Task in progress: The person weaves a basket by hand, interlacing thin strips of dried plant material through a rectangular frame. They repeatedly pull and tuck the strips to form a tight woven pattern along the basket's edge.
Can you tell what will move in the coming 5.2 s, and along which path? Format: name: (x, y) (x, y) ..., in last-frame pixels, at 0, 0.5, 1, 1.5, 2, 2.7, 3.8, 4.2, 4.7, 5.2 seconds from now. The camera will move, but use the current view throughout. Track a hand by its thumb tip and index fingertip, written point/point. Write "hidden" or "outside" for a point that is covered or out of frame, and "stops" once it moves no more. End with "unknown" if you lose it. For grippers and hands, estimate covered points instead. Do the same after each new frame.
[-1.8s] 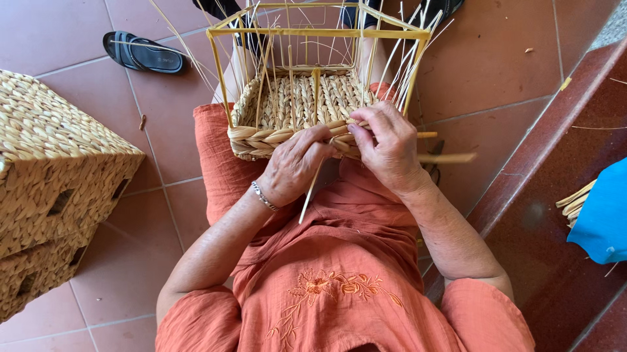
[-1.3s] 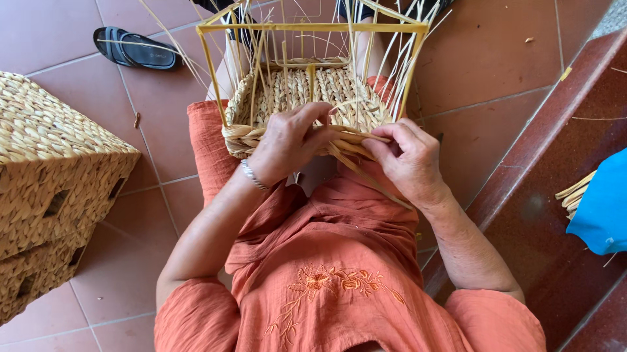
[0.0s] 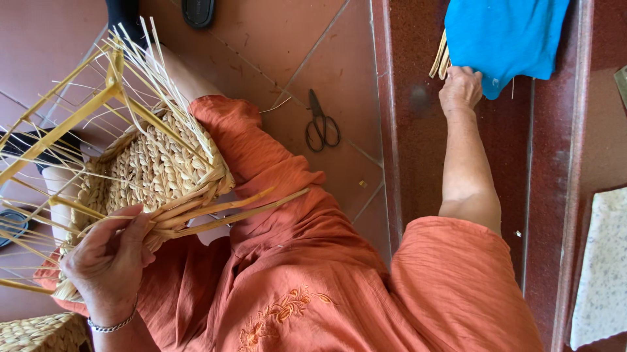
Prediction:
unfinished woven basket with yellow frame: (132, 166) (132, 165) (111, 167) (100, 171) (109, 168) (108, 168) (96, 177) (113, 170) (108, 172) (123, 165)
dried plant strip: hidden (434, 46) (376, 103) (278, 139) (272, 125) (268, 127) (294, 116) (291, 174) (270, 173) (294, 171)
left hand: (143, 216)/(138, 210) (141, 213)/(136, 205) (150, 206)/(145, 197) (173, 209)/(162, 207) (168, 195)/(159, 197) (155, 177)/(123, 161) (182, 185)/(175, 160) (203, 172)/(183, 170) (181, 190)/(177, 183) (188, 145)/(178, 154)
right hand: (442, 71)/(442, 65) (420, 82)/(424, 80) (293, 137)/(285, 128) (172, 190)/(170, 181) (178, 177)/(174, 166) (205, 189)/(202, 180) (173, 166)/(169, 160) (209, 138)/(217, 135) (197, 158)/(215, 137) (219, 160)/(236, 150)

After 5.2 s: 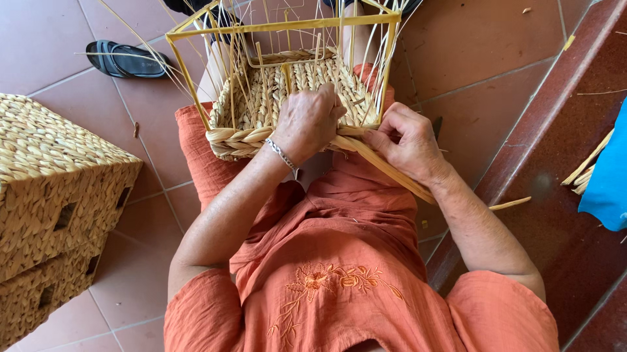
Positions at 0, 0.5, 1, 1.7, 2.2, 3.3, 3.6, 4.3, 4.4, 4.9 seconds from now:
unfinished woven basket with yellow frame: (289, 88) (286, 88) (286, 91) (290, 104) (283, 96) (293, 92) stops
dried plant strip: (416, 188) (482, 199) (416, 189) (394, 206) (384, 202) (491, 199) (501, 199) (493, 202) (489, 201) (484, 179)
dried plant strip: hidden hidden hidden hidden (589, 164) (445, 142) (448, 118) (466, 145) (466, 140) (442, 138)
left hand: (342, 107)/(328, 108) (347, 113)/(336, 118) (342, 111)/(332, 115) (236, 134)/(237, 131) (231, 130)/(231, 128) (328, 161)/(333, 149) (329, 161)/(333, 152) (336, 119)/(327, 71) (335, 116)/(333, 77) (348, 120)/(365, 112)
right hand: (364, 136)/(383, 137) (348, 148)/(358, 130) (381, 133)/(386, 136) (566, 207)/(563, 197) (519, 171)/(528, 175) (351, 133)/(364, 128) (347, 131)/(359, 130) (368, 147)/(385, 136) (366, 162)/(388, 142) (378, 158)/(382, 149)

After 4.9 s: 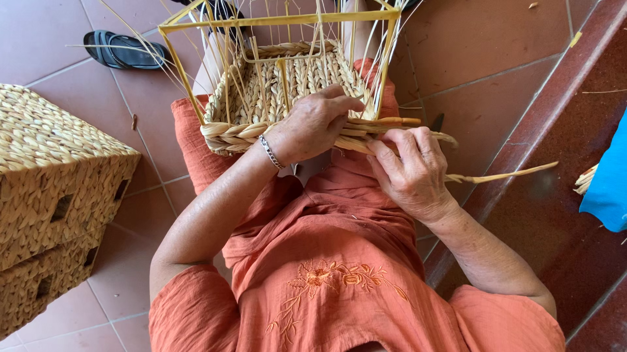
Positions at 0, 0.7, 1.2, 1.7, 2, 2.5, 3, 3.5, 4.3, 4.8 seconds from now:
dried plant strip: (439, 136) (490, 129) (412, 169) (413, 167) (405, 168) (398, 171) (399, 170) hidden hidden hidden
left hand: (343, 115)/(361, 108) (348, 134)/(361, 117) (362, 144)/(349, 126) (343, 136)/(344, 127) (340, 152)/(342, 138) (348, 129)/(343, 124) (350, 115)/(347, 105) (350, 115)/(346, 97) (371, 125)/(366, 102) (360, 105)/(352, 94)
right hand: (373, 155)/(376, 146) (373, 129)/(377, 120) (383, 108)/(381, 121) (376, 118)/(384, 112) (356, 126)/(386, 120) (370, 130)/(385, 131) (379, 135)/(389, 128) (391, 147)/(388, 130) (391, 97)/(397, 91) (383, 95)/(375, 83)

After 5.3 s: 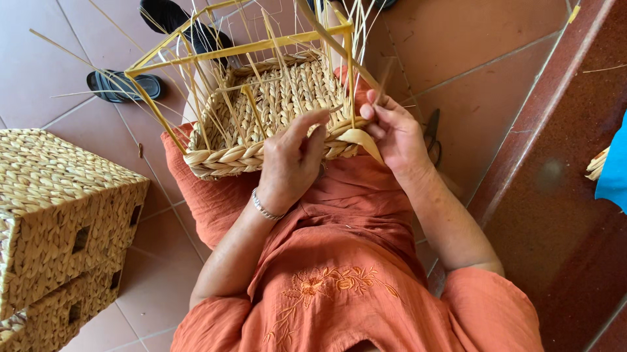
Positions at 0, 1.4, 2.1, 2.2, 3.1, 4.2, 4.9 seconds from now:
unfinished woven basket with yellow frame: (260, 106) (165, 43) (218, 34) (242, 31) (313, 56) (324, 41) (309, 37)
left hand: (323, 129)/(328, 113) (133, 72)/(139, 67) (137, 119)/(137, 113) (164, 114)/(164, 107) (232, 113)/(235, 115) (262, 103)/(262, 110) (265, 120)/(260, 115)
right hand: (378, 106)/(369, 96) (339, 55)/(338, 49) (336, 5)/outside (361, 8)/outside (388, 81)/(402, 57) (292, 99)/(302, 92) (253, 88)/(259, 85)

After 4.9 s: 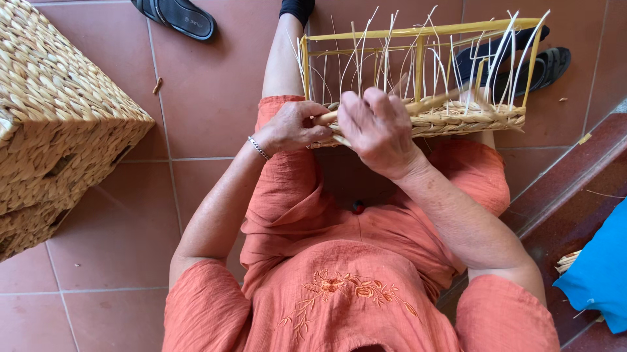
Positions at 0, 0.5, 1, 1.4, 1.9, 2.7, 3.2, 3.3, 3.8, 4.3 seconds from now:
unfinished woven basket with yellow frame: (416, 86) (418, 84) (416, 84) (415, 85) (412, 85) (413, 87) (414, 87) (414, 87) (411, 91) (372, 117)
left hand: (325, 132)/(319, 123) (322, 122)/(322, 112) (317, 122)/(315, 119) (320, 117)/(316, 77) (324, 116)/(332, 113) (343, 132)/(336, 124) (327, 135)/(326, 132) (328, 132)/(324, 131) (327, 114)/(325, 108) (307, 130)/(308, 116)
right hand: (347, 107)/(354, 108) (357, 121)/(366, 115) (333, 124)/(351, 125) (343, 126)/(356, 123) (346, 155)/(350, 147) (358, 124)/(361, 131) (340, 120)/(360, 116) (341, 123)/(362, 119) (382, 149)/(395, 154) (503, 221)/(505, 228)

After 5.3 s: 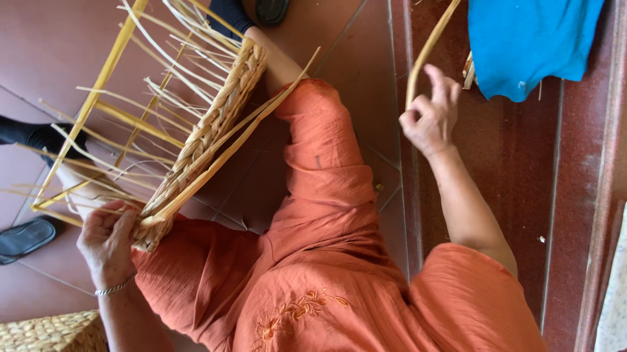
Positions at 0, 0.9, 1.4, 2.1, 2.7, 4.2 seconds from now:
unfinished woven basket with yellow frame: (162, 127) (159, 93) (169, 83) (179, 84) (169, 87) (192, 98)
dried plant strip: (428, 47) (253, 72) (235, 61) (260, 75) (179, 38) (292, 137)
left hand: (130, 212)/(120, 205) (171, 189)/(164, 190) (177, 183)/(170, 183) (176, 161)/(175, 148) (199, 162)/(186, 158) (158, 170)/(162, 168)
right hand: (411, 104)/(415, 112) (168, 168)/(163, 164) (177, 166)/(181, 161) (206, 163)/(198, 152) (145, 146)/(151, 141) (289, 72)/(290, 73)

